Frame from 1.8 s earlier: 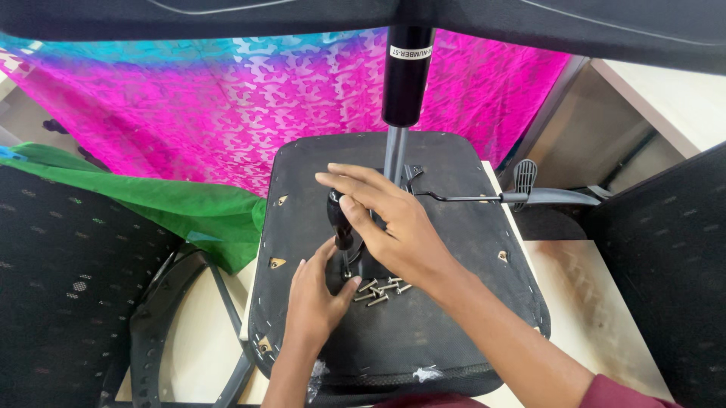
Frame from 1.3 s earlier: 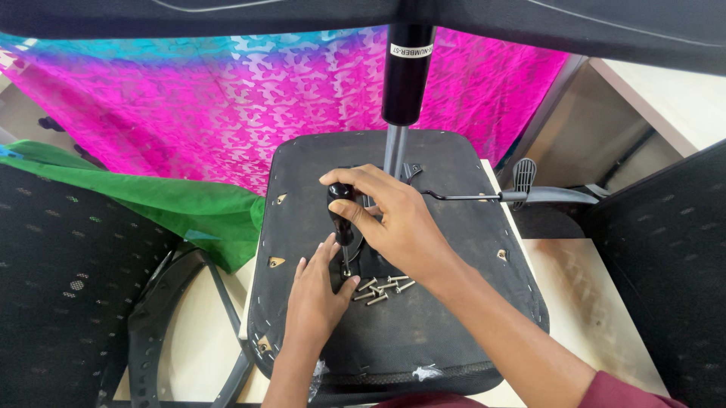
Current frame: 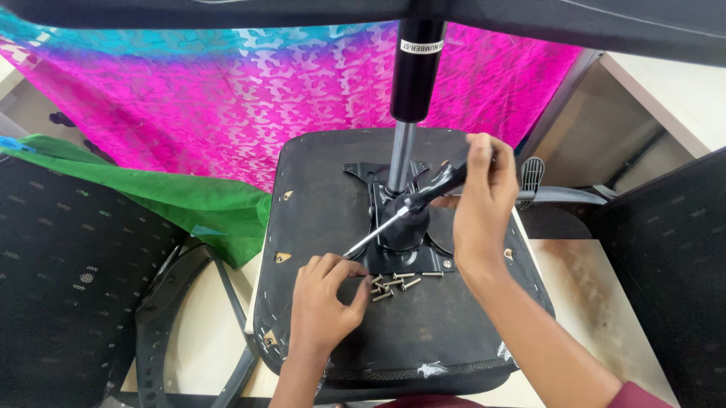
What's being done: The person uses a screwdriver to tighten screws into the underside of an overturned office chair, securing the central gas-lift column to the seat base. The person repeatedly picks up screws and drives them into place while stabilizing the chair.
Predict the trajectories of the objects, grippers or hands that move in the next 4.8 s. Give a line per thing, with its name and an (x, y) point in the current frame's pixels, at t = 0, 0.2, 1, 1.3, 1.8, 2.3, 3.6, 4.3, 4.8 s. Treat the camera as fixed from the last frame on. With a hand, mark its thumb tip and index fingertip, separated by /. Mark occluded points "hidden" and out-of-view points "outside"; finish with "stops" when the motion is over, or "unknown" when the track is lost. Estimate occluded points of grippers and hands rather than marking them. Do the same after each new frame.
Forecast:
black-handled screwdriver: (417, 201) (438, 207) (438, 219) (446, 231) (445, 239) (441, 246) (463, 152) (456, 149) (450, 151)
silver screw: hidden hidden hidden hidden hidden (376, 226) (424, 164) stops
left hand: (366, 280)/(362, 273) (379, 297)/(376, 281) (385, 299)/(377, 293) (391, 305)/(381, 290) (389, 296)/(382, 288) (371, 228)/(374, 227) (427, 223)/(410, 189) (430, 219)/(411, 192) (428, 221)/(411, 197)
right hand: (482, 141)/(465, 141) (511, 150)/(485, 158) (502, 150)/(475, 159) (502, 141)/(477, 150) (462, 144)/(456, 160) (380, 214)/(387, 211) (434, 166)/(432, 160) (431, 167)/(427, 162) (426, 169)/(425, 160)

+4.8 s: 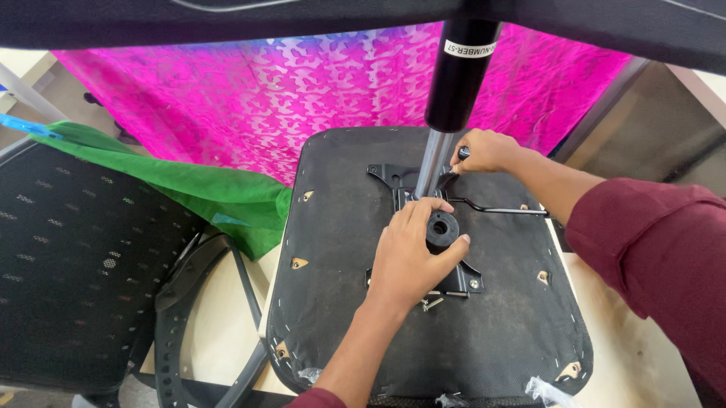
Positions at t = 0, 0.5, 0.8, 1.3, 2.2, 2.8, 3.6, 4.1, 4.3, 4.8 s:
black-handled screwdriver: (485, 156) (517, 163) (516, 164) (496, 166) (491, 134) (508, 116) (499, 155) (512, 119) (506, 125) (499, 126)
right hand: (457, 174)/(456, 164) (453, 173)/(455, 165) (448, 176)/(453, 166) (453, 172)/(456, 165) (470, 133)/(473, 95) (510, 55)/(526, 42) (486, 125)/(509, 102) (514, 103)/(557, 60) (509, 111)/(548, 71) (501, 111)/(535, 71)

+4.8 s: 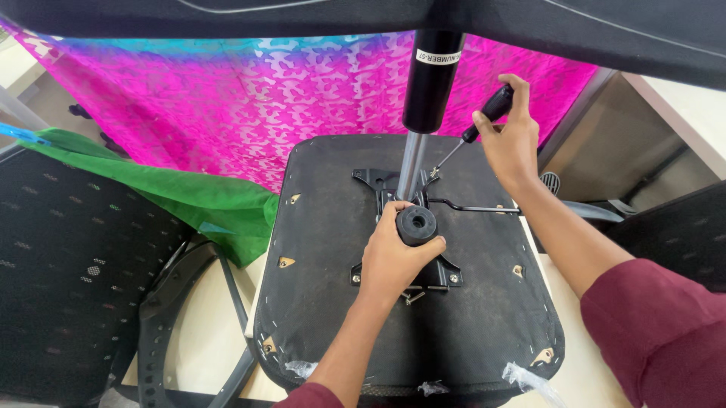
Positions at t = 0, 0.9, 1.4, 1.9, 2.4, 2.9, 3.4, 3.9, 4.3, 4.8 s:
black-handled screwdriver: (474, 130) (460, 128) (459, 128) (460, 131) (465, 131) (461, 131) (463, 129) (464, 130) (460, 133) (457, 131)
right hand: (476, 116)/(503, 80) (469, 87)/(478, 68) (476, 80)/(479, 53) (468, 95)/(475, 80) (485, 102)/(497, 69) (469, 101)/(482, 80) (479, 89)/(488, 58) (473, 95)/(489, 87) (467, 100)/(479, 90) (479, 86)/(475, 62)

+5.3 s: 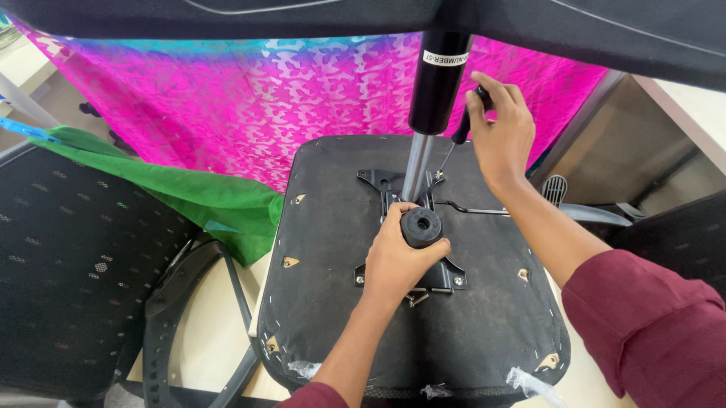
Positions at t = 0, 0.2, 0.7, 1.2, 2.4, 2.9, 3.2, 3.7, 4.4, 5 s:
right hand: (472, 96)/(477, 77) (480, 94)/(483, 61) (478, 94)/(480, 68) (467, 101)/(472, 82) (471, 95)/(477, 62) (466, 105)/(471, 85) (464, 104)/(467, 84) (463, 106)/(473, 86) (465, 107)/(471, 83) (465, 101)/(468, 73)

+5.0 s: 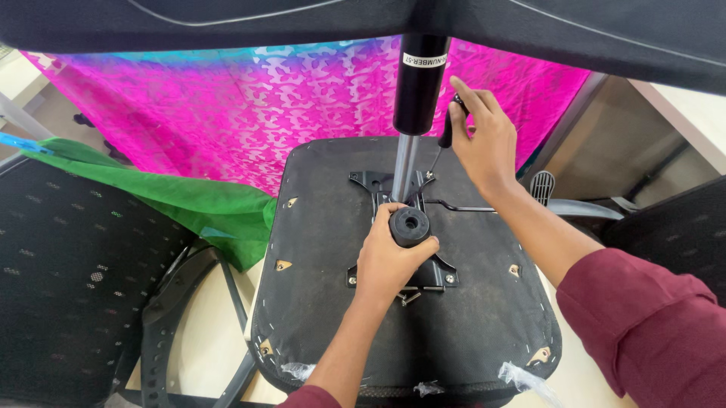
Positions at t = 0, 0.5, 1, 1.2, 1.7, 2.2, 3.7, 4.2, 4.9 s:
right hand: (451, 102)/(453, 75) (447, 111)/(456, 93) (438, 108)/(443, 90) (440, 104)/(438, 84) (450, 107)/(456, 90) (464, 96)/(461, 76) (449, 107)/(453, 85) (459, 99)/(462, 56) (451, 104)/(452, 86)

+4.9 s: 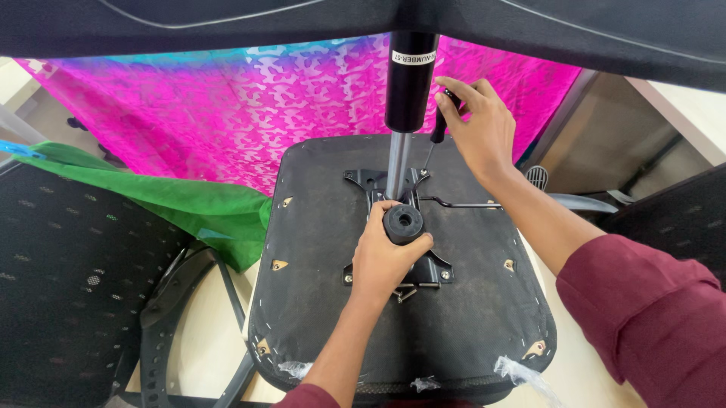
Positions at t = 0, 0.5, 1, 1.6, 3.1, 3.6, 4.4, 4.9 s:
right hand: (443, 101)/(444, 83) (449, 97)/(451, 75) (449, 94)/(452, 59) (443, 102)/(444, 80) (438, 106)/(441, 84) (441, 102)/(443, 81) (435, 107)/(437, 86) (443, 91)/(439, 68)

